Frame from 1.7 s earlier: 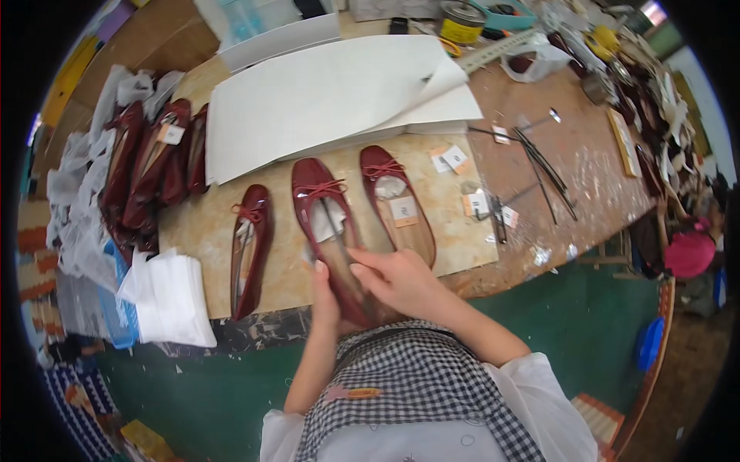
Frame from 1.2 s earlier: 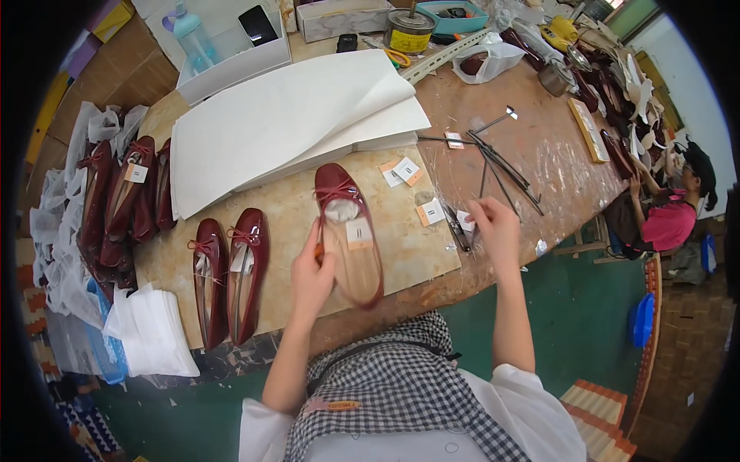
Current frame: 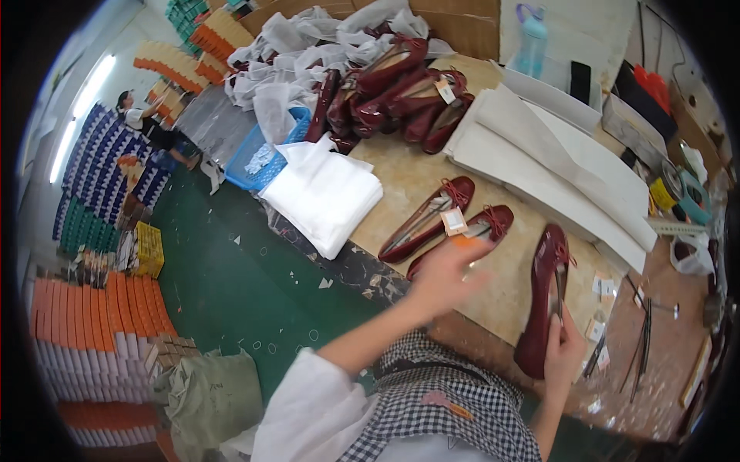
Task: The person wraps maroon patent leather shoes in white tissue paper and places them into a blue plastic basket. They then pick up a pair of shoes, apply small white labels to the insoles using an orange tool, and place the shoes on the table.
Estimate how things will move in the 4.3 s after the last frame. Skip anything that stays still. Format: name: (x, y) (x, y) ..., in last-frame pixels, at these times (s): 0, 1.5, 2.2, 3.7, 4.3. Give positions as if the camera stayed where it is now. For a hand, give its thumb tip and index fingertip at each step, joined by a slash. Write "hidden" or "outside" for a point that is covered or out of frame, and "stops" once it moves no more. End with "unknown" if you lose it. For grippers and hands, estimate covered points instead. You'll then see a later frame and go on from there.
maroon patent shoe: (393, 66) (393, 66) (393, 66) (395, 65) (276, 75)
white tissue shoe bag: (324, 196) (254, 198) (236, 198) (254, 121) (288, 74)
left hand: (489, 274)/(485, 244) (209, 163)/(238, 178) (231, 178)/(241, 181) (260, 113)/(265, 122) (255, 106)/(263, 95)
right hand: (555, 318)/(562, 303) (244, 213)/(224, 183) (241, 203)/(217, 191) (395, 95)/(422, 78) (270, 91)/(295, 82)

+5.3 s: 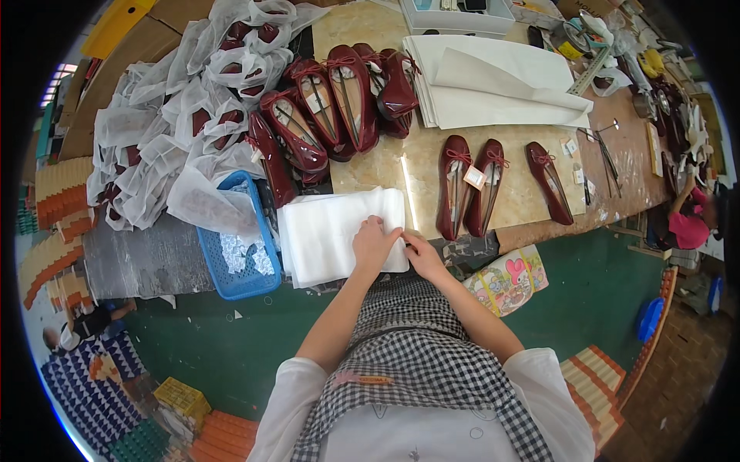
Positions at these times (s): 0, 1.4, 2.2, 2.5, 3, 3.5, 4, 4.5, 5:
maroon patent shoe: (353, 97) (353, 97) (353, 97) (353, 97) (271, 216) (178, 31) hidden hidden hidden
maroon patent shoe: (323, 110) (323, 110) (323, 110) (323, 110) (323, 110) (323, 110) (305, 126) (170, 180) (157, 31)
bunch of white tissue shoe bags: (343, 234) (348, 233) (236, 264) (203, 242) (216, 203) (211, 233) (216, 203) (159, 204) (165, 238)
left hand: (397, 228)/(377, 222) (385, 229)/(378, 223) (209, 267)/(220, 269) (214, 241)/(213, 238) (234, 194)/(236, 195) (195, 230)/(208, 232) (220, 186)/(221, 190) (153, 234)/(154, 247) (176, 223)/(186, 230)
right hand: (406, 249)/(402, 232) (427, 245)/(423, 234) (245, 255)/(248, 249) (317, 191)/(308, 177) (353, 245)/(333, 212) (230, 217)/(233, 216) (345, 134)/(335, 108) (181, 184)/(180, 161) (186, 223)/(191, 219)

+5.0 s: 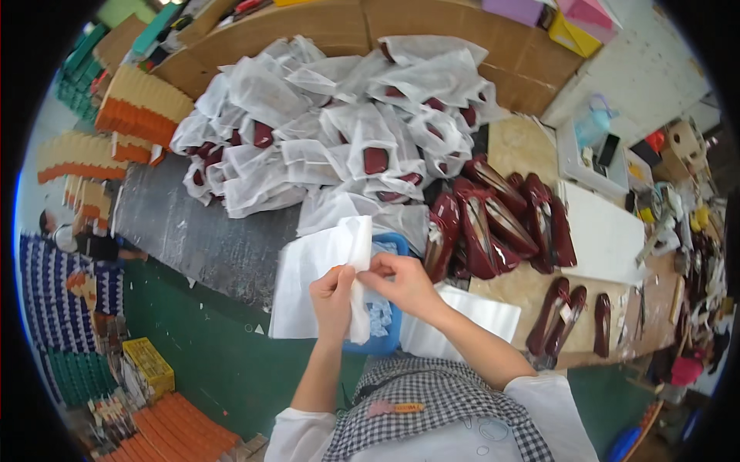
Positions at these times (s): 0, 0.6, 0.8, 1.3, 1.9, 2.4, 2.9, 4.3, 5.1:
maroon patent shoe: (476, 231) (462, 304) (412, 232) (397, 79) (397, 79) (397, 79) hidden hidden hidden
maroon patent shoe: (441, 234) (441, 234) (441, 234) (443, 237) (442, 237) (464, 306) (439, 98) (439, 98) hidden
maroon patent shoe: (501, 254) (501, 254) (501, 254) (501, 254) (501, 254) (501, 254) (501, 254) (495, 269) hidden
bunch of white tissue shoe bags: (324, 277) (361, 254) (407, 257) (382, 279) (385, 283) (367, 265) (365, 272) (398, 281) (380, 280)
left hand: (347, 269)/(353, 281) (403, 258)/(399, 258) (417, 307)/(416, 307) (356, 275)/(356, 275) (370, 277)/(369, 278) (388, 267)/(385, 259) (357, 278)/(355, 289) (396, 270)/(392, 269) (368, 263)/(369, 277)
right hand: (366, 279)/(367, 274) (500, 336)/(490, 301) (428, 269)/(424, 247) (430, 280)/(444, 261) (433, 293)/(439, 273) (507, 336)/(493, 313) (377, 284)/(374, 277) (496, 292)/(497, 280) (421, 278)/(424, 274)

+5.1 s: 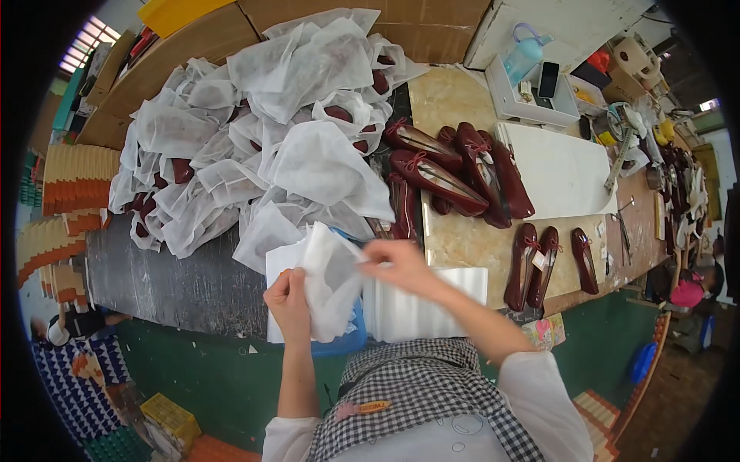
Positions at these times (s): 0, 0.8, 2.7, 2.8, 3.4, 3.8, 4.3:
maroon patent shoe: (439, 182) (342, 206) (307, 108) (307, 108) hidden hidden hidden
maroon patent shoe: (404, 208) (404, 208) (408, 233) (406, 235) (427, 242) (409, 311) hidden
bunch of white tissue shoe bags: (318, 283) (330, 254) (335, 284) (336, 285) (352, 285) (398, 329) (373, 340)
left hand: (300, 270)/(306, 283) (342, 292)/(340, 290) (340, 280)/(343, 282) (345, 282)/(348, 284) (353, 291)/(347, 285) (428, 340)/(424, 339) (350, 347)/(358, 350)
right hand: (361, 269)/(364, 264) (371, 245)/(361, 229) (432, 261)/(430, 238) (419, 267)/(417, 246) (445, 259)/(438, 234) (431, 313)/(411, 295) (409, 318)/(407, 306)

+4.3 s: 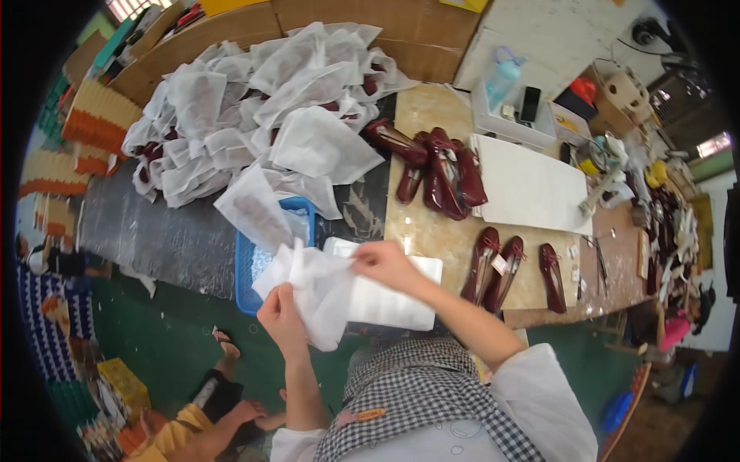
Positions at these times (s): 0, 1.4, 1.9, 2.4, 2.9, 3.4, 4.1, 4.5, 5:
maroon patent shoe: (471, 174) (468, 162) (401, 250) hidden hidden hidden hidden hidden hidden
maroon patent shoe: (445, 173) (445, 173) (445, 173) (445, 173) (462, 201) (333, 62) hidden hidden hidden
maroon patent shoe: hidden hidden (462, 170) (462, 170) (462, 170) (462, 170) (467, 191) (399, 218) (407, 259)
bunch of white tissue shoe bags: (310, 289) (367, 253) (366, 230) (371, 251) (361, 235) (328, 231) (346, 240) (346, 258) (314, 253)
left hand: (286, 287)/(294, 295) (351, 241)/(350, 244) (389, 248)/(387, 244) (335, 238)/(336, 246) (364, 230)/(359, 234) (306, 237)/(310, 242) (372, 232)/(370, 231) (384, 245)/(391, 249) (327, 240)/(327, 241)
right hand: (348, 275)/(349, 266) (449, 206)/(456, 182) (412, 252)/(393, 233) (422, 223)/(420, 213) (492, 233)/(487, 211) (335, 201)/(327, 183) (467, 221)/(470, 206) (428, 281)/(413, 255) (471, 288)/(452, 269)

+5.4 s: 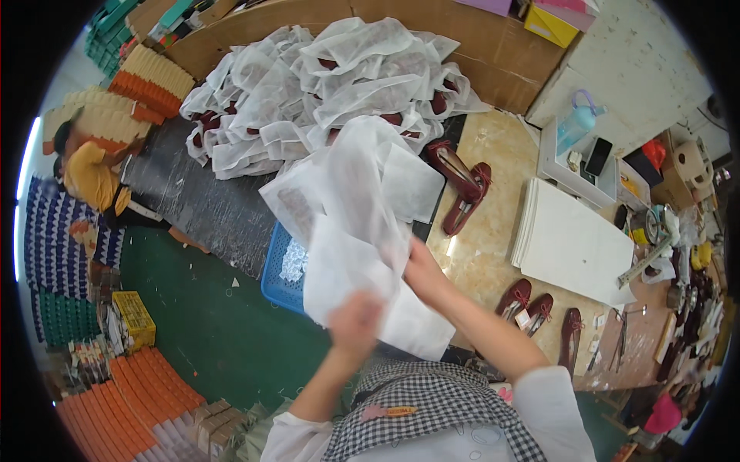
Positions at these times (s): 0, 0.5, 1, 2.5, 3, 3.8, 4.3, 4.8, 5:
maroon patent shoe: (368, 202) (365, 39) (365, 39) hidden hidden hidden hidden hidden hidden
maroon patent shoe: (454, 170) (454, 161) (422, 234) hidden hidden hidden hidden hidden hidden
maroon patent shoe: (465, 202) (465, 202) (465, 202) (465, 202) (470, 197) (437, 227) (397, 55) stops
bunch of white tissue shoe bags: (347, 271) (352, 245) (366, 206) (393, 269) (377, 229) (429, 212) hidden hidden hidden
white tissue shoe bag: (414, 185) (414, 185) (414, 185) (414, 185) (414, 185) (414, 185) (384, 171) (426, 238) (434, 294)
left hand: (382, 302)/(379, 297) (374, 237)/(377, 250) (428, 249)/(430, 237) (400, 275)/(399, 276) (371, 238)/(369, 235) (450, 286)/(457, 276) (421, 212)/(416, 200) (443, 270)/(443, 273) (424, 275)/(419, 285)
right hand: (388, 247)/(383, 225) (453, 200)/(460, 183) (459, 274)/(455, 252) (409, 290)/(413, 283) (444, 231)/(476, 199) (456, 258)/(448, 243) (443, 257)/(437, 241) (451, 298)/(452, 291) (463, 313)/(466, 313)

